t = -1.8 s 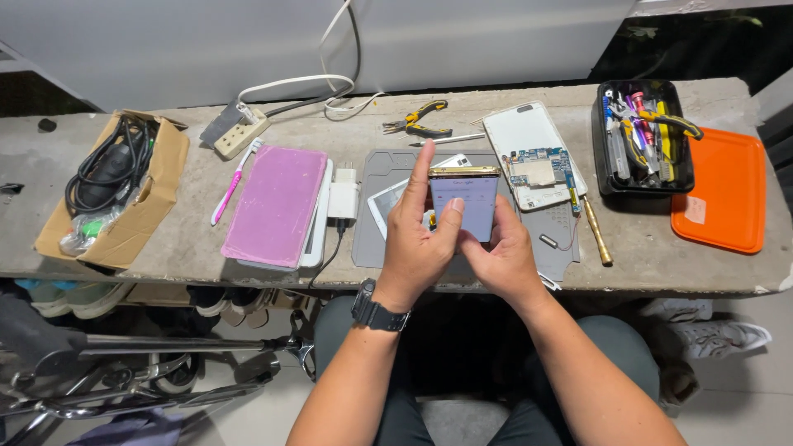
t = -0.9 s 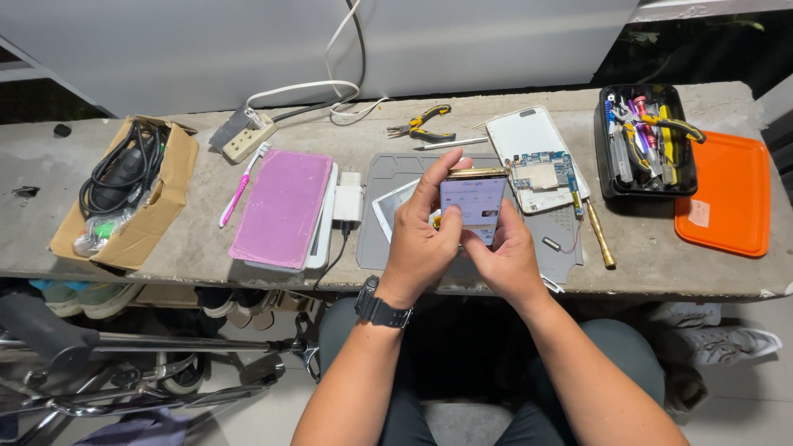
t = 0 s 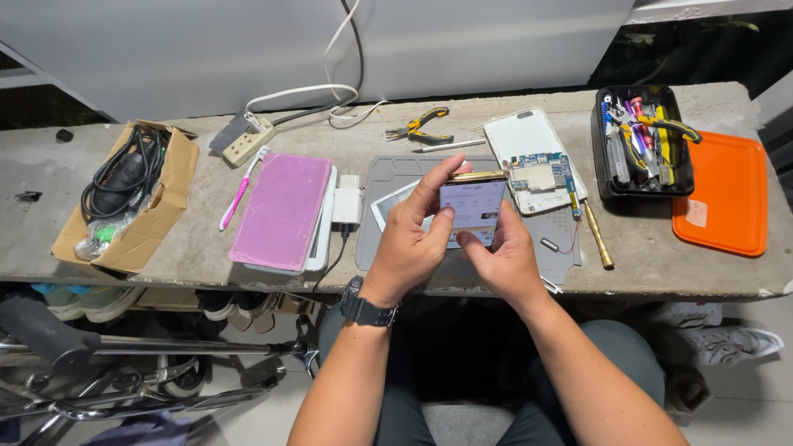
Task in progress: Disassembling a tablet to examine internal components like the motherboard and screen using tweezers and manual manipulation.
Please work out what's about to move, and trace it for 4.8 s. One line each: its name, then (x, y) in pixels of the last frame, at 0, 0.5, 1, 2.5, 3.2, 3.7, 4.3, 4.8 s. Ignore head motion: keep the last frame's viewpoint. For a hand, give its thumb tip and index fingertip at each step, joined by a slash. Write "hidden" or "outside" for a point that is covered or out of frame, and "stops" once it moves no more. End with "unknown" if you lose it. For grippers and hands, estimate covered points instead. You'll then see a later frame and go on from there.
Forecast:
left hand: (444, 211)/(458, 157) (442, 210)/(454, 154) (427, 214)/(443, 150) (438, 218)/(436, 151) (430, 205)/(432, 156) (450, 213)/(437, 151) (476, 200)/(446, 155) (469, 215)/(449, 158)
right hand: (459, 230)/(470, 210) (460, 235)/(470, 212) (453, 255)/(468, 199) (455, 249)/(467, 194) (458, 242)/(463, 198) (459, 239)/(465, 199) (472, 238)/(477, 212) (468, 226)/(473, 208)

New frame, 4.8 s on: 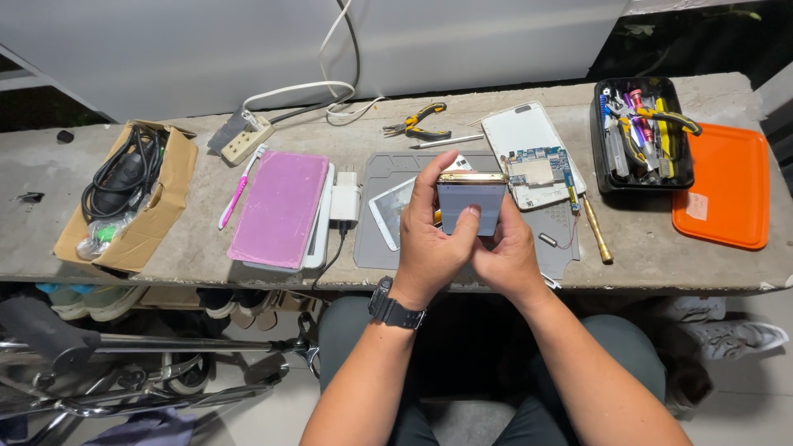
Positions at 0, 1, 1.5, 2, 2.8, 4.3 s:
left hand: (465, 211)/(444, 154) (467, 208)/(448, 151) (491, 202)/(434, 151) (464, 223)/(430, 149) (455, 228)/(446, 164) (441, 231)/(440, 170)
right hand: (465, 222)/(469, 204) (464, 224)/(470, 201) (462, 240)/(475, 221) (466, 227)/(475, 194) (477, 229)/(487, 189) (476, 235)/(481, 182)

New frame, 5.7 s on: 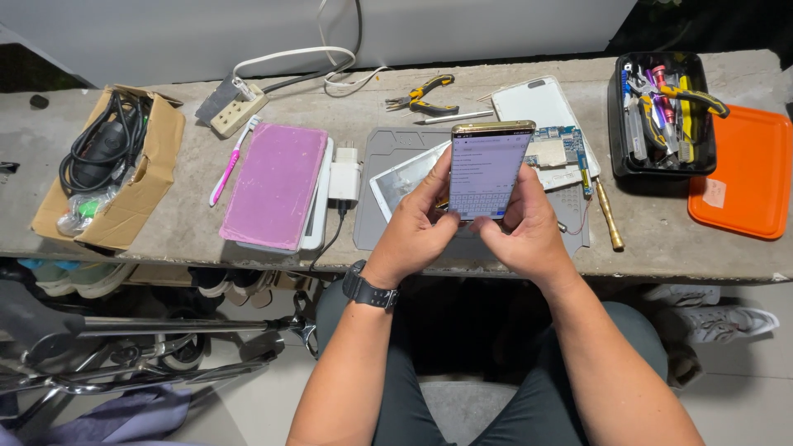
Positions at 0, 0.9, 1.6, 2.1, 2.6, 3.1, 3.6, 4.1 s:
right hand: (479, 219)/(495, 163) (481, 218)/(495, 163) (480, 219)/(494, 163) (482, 218)/(493, 161) (494, 212)/(490, 160) (482, 219)/(489, 161) stops

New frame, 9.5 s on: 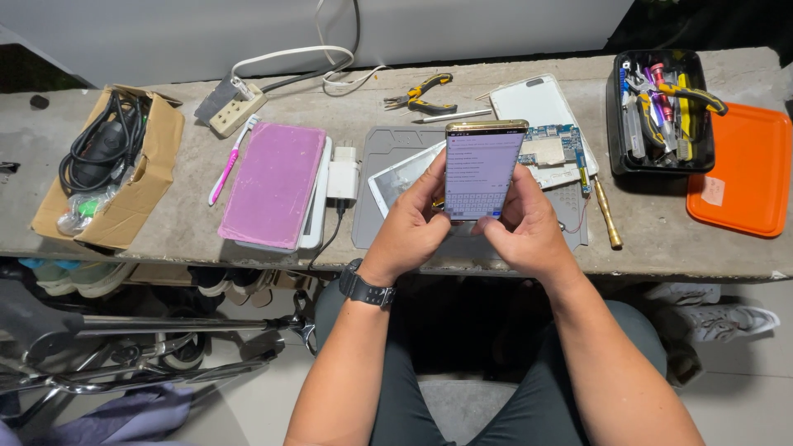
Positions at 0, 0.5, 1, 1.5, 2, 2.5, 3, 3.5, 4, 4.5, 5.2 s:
left hand: (444, 216)/(451, 143) (446, 211)/(451, 143) (455, 218)/(458, 148) (453, 212)/(452, 143) (448, 212)/(448, 145) (448, 212)/(449, 145) (459, 211)/(449, 143) stops

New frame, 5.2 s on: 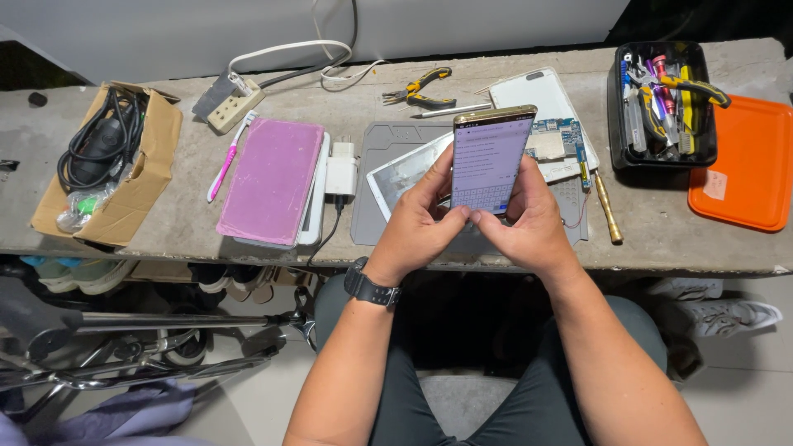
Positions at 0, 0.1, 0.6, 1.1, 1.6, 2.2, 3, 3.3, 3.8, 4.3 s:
left hand: (461, 210)/(456, 139) (461, 206)/(454, 138) (456, 208)/(454, 140) (459, 203)/(455, 137) (454, 170)/(440, 98) (454, 169)/(453, 106) (457, 180)/(437, 104) (460, 200)/(443, 126) (456, 189)/(443, 125) (461, 187)/(450, 124)

